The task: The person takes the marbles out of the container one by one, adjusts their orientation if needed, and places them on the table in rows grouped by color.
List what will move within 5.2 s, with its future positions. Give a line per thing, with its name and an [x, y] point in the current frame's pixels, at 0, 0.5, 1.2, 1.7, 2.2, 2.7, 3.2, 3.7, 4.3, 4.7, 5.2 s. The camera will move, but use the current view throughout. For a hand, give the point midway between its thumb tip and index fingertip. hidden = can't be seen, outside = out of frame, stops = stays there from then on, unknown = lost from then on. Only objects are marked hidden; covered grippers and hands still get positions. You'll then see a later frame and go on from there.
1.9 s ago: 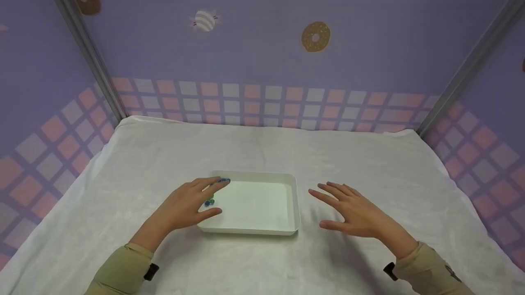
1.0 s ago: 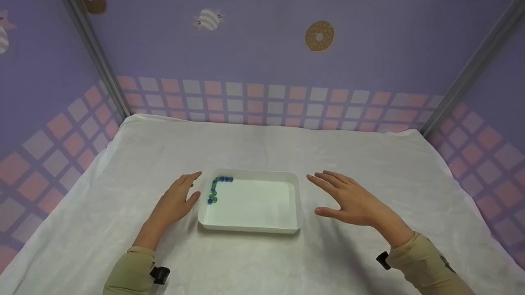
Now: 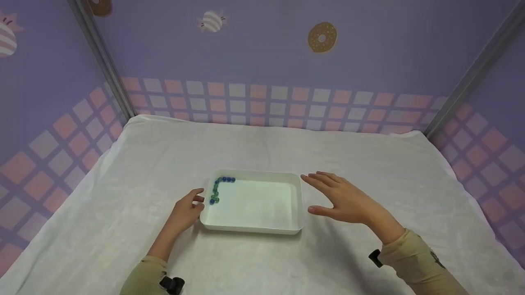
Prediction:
right hand: [303, 190] [298, 187] [284, 180] [268, 176] [257, 172] [238, 174] [221, 188] [216, 196] stops

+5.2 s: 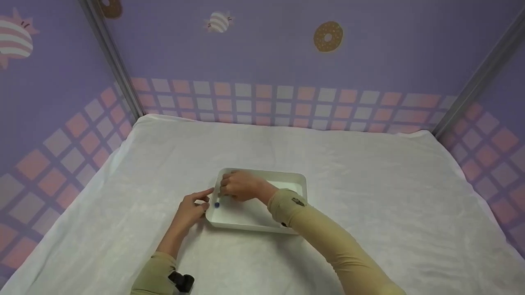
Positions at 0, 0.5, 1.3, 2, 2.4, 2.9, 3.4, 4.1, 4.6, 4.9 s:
green glass marble: hidden hidden [257, 167] [281, 161] [297, 163] [309, 170] [314, 180] [315, 188] stops
right hand: [223, 191] [236, 179] [254, 165] [277, 159] [293, 161] [305, 167] [310, 176] [311, 184] stops

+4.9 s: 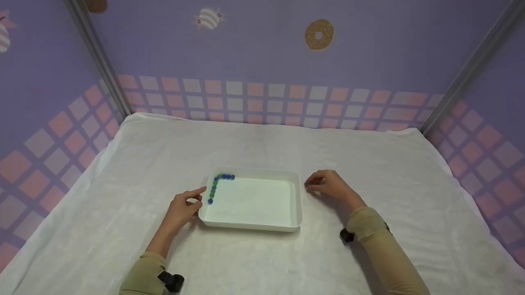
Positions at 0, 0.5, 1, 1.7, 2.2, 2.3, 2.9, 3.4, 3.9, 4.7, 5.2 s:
right hand: [303, 183] [302, 184] [303, 184] [303, 185] [303, 185] [303, 185] [303, 185] [305, 183] [306, 169] [296, 161] [272, 155]

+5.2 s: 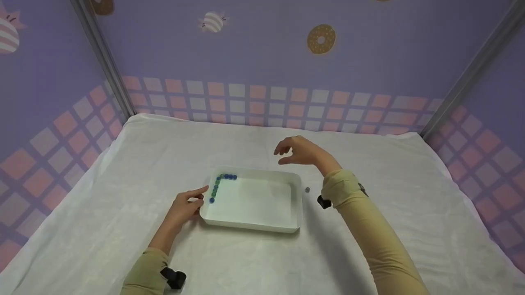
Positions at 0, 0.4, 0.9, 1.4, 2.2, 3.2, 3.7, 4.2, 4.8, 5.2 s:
green glass marble: [213, 195] [213, 195] [213, 195] [213, 195] hidden hidden [246, 177] [265, 168] [285, 165] [295, 169]
right hand: [273, 156] [247, 159] [224, 174] [216, 187] [215, 191] [230, 182] [243, 174] [261, 166] [280, 164] [292, 166]

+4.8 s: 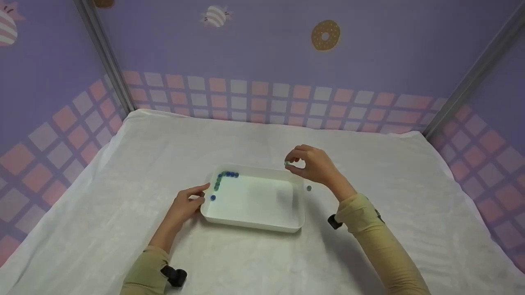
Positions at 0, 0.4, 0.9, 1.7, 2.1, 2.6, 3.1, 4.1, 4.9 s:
green glass marble: [287, 163] [298, 167] [306, 179] [310, 191] stops
right hand: [283, 162] [294, 164] [302, 177] [307, 189] stops

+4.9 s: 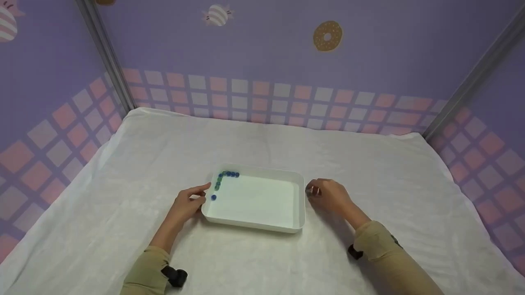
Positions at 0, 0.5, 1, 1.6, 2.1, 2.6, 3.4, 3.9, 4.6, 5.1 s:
right hand: [306, 190] [309, 188] [315, 178] [315, 171] [310, 168] [302, 162] [272, 157] [249, 165] [215, 183] [213, 182]

